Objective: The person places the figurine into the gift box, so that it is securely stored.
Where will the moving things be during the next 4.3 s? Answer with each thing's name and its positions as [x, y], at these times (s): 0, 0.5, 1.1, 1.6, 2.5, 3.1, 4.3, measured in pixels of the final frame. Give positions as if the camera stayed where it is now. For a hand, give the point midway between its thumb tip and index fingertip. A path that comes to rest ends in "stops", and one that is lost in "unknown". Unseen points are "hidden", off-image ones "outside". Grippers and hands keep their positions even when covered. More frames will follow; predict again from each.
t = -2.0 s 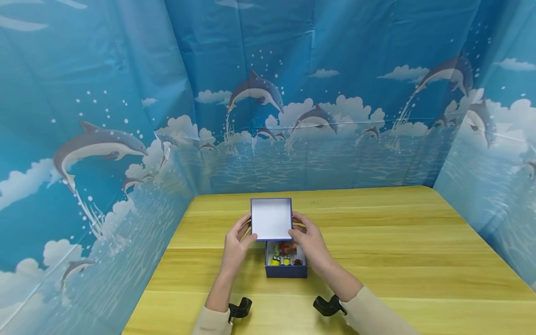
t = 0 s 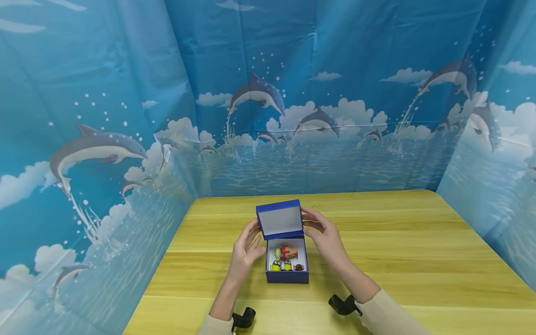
blue gift box lid: [280, 220] [281, 221] [283, 222] [285, 224] [286, 234] [286, 242] [286, 251]
left hand: [270, 232] [270, 232] [273, 235] [274, 237] [274, 246] [273, 256] [273, 256]
right hand: [311, 217] [312, 217] [315, 217] [315, 221] [315, 230] [317, 242] [315, 250]

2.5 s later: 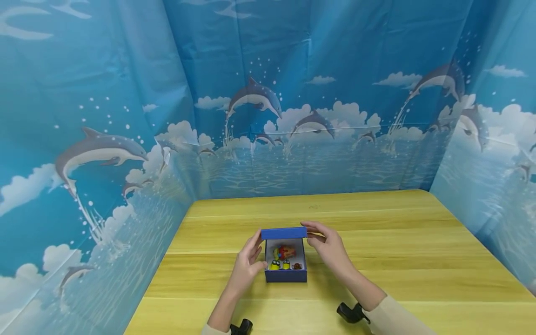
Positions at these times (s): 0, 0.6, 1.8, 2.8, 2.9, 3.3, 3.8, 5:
blue gift box lid: [284, 233] [284, 241] [284, 250] [285, 250] [285, 251] [285, 253] stops
right hand: [312, 228] [314, 240] [312, 248] [312, 248] [312, 249] stops

